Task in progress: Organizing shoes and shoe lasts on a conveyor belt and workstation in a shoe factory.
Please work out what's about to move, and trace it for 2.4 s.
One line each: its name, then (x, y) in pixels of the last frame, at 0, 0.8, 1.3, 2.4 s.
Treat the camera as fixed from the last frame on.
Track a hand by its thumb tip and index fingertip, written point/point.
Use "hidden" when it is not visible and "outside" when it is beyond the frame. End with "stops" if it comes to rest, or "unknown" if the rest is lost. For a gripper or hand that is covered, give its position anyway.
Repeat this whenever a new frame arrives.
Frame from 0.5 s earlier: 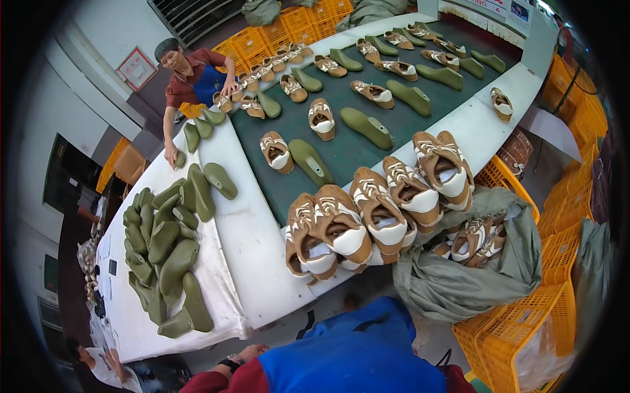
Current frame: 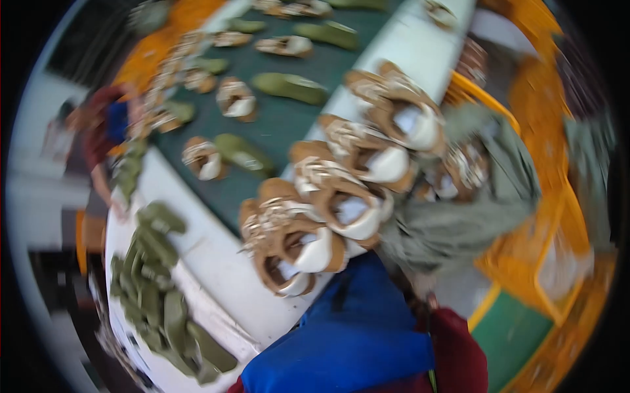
brown and white sneaker: (475, 165) (475, 165) (484, 173) (395, 326)
left hand: (264, 352)/(261, 351) (278, 344)/(278, 350) (308, 333)/(299, 323) (316, 338)/(319, 291)
right hand: (397, 294)/(396, 288) (426, 255)/(420, 260) (480, 174)/(487, 175) (459, 244)/(437, 210)

